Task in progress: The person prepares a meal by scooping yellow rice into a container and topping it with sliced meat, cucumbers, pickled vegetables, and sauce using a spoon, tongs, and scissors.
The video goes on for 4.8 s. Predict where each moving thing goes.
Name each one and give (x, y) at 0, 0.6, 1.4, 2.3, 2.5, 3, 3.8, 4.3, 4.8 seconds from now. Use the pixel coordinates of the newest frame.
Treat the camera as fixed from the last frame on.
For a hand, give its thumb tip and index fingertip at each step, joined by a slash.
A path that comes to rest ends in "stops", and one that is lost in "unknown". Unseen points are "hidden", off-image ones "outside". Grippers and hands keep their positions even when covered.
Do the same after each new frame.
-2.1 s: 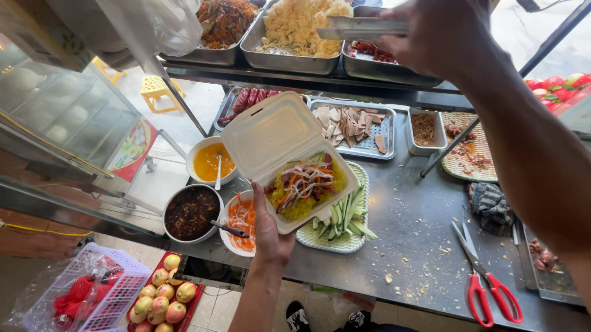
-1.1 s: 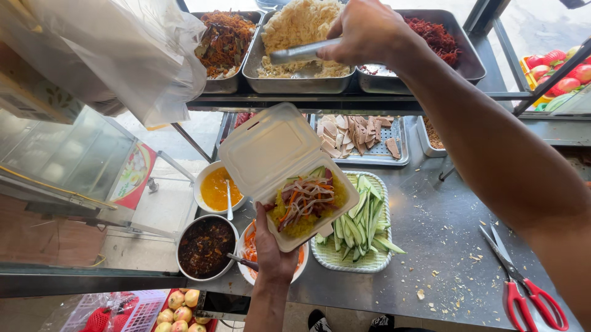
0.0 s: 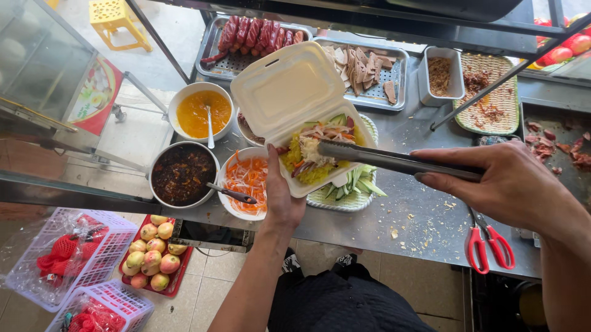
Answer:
white foam clamshell food box: (303, 120) (298, 128) (290, 134) (309, 129) (315, 132) (333, 129) (361, 110) (365, 113) (390, 121)
metal tongs: (402, 161) (451, 48) outside (393, 177) (427, 165) (475, 150) (440, 75) (463, 94) (480, 180)
left hand: (269, 148)/(293, 132) (262, 156)/(285, 137) (256, 161)/(280, 142) (275, 156)/(299, 139) (280, 156)/(307, 141) (300, 151)/(323, 138) (329, 126)/(349, 119) (336, 124)/(357, 118) (354, 139)/(376, 135)
right hand: (433, 183)/(432, 160) (468, 82)/(470, 48) outside (419, 205)/(412, 170) (445, 201)/(449, 173) (486, 187)/(496, 159) (420, 103)/(425, 104) (458, 115)/(470, 104) (481, 213)/(491, 188)

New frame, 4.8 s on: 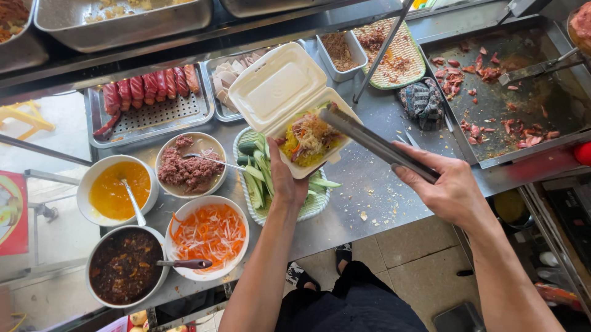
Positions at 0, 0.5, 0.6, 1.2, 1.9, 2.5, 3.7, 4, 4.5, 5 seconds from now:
white foam clamshell food box: (295, 109) (260, 152) (245, 167) outside outside outside outside outside outside (265, 241)
metal tongs: (380, 146) (386, 141) (383, 141) (368, 190) stops
dark-handled sauce ladle: (180, 264) (180, 264) (180, 264) (180, 264) (124, 270) (136, 232) (224, 239) (185, 283) (151, 276) (165, 246)
left hand: (268, 140)/(289, 126) (239, 203)/(256, 178) (230, 221)/(245, 190) outside outside outside outside outside outside outside/(232, 299)
right hand: (396, 172)/(398, 144) (408, 178)/(401, 153) (403, 170)/(400, 153) (271, 258)/(256, 230) (158, 257)/(148, 249) (169, 193)/(169, 192) (344, 184)/(324, 179) (265, 251)/(257, 248) (192, 275)/(184, 263) (268, 217)/(262, 215)

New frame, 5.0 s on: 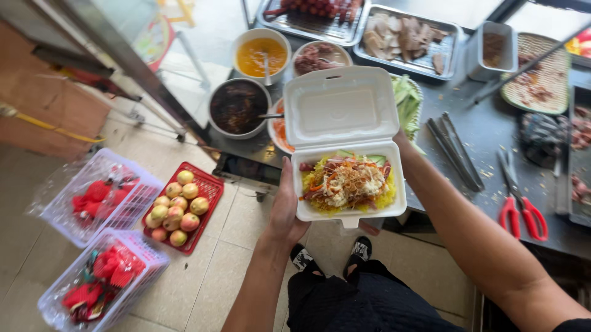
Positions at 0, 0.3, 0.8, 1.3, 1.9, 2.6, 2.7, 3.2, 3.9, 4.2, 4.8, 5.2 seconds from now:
white foam clamshell food box: (344, 146) (424, 187) (438, 174) (417, 169) (446, 123) (448, 129) stops
clear plastic bag: hidden hidden hidden hidden hidden hidden hidden outside (532, 180) (513, 179) (514, 170) (516, 156)
left hand: (287, 159)/(320, 154) (387, 142)/(414, 154) (423, 155)/(444, 153) (385, 150)/(390, 144) (457, 106)/(469, 106) (298, 1)/outside outside outside (533, 148)/(531, 152) (509, 165)/(504, 165) (481, 157)/(479, 160) (497, 152)/(479, 158)
right hand: (364, 124)/(354, 124) (454, 160)/(426, 138) (474, 167)/(464, 152) (434, 170)/(433, 149) (472, 147)/(470, 122) outside outside outside (549, 185)/(554, 180) (553, 171)/(536, 167) (542, 133)/(532, 123) (558, 113)/(553, 102)

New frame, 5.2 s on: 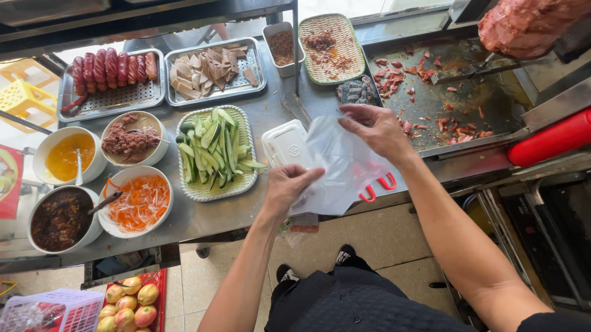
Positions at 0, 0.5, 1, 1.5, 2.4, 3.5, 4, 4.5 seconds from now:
clear plastic bag: (337, 168) (321, 162) (295, 148) (305, 157) (305, 173) (294, 165) (301, 149) (296, 154)
left hand: (321, 171)/(315, 180) (311, 164)/(301, 169) (241, 151)/(247, 145) (255, 142)/(276, 149) (271, 135)/(286, 144) (259, 122)/(260, 106) (248, 125)/(243, 124) (311, 140)/(311, 142)
right hand: (341, 121)/(340, 109) (338, 146)/(341, 144) (352, 144)/(358, 140) (338, 153)/(337, 139) (314, 138)/(304, 127) (322, 138)/(318, 141) (334, 113)/(322, 118) (321, 130)/(305, 126)

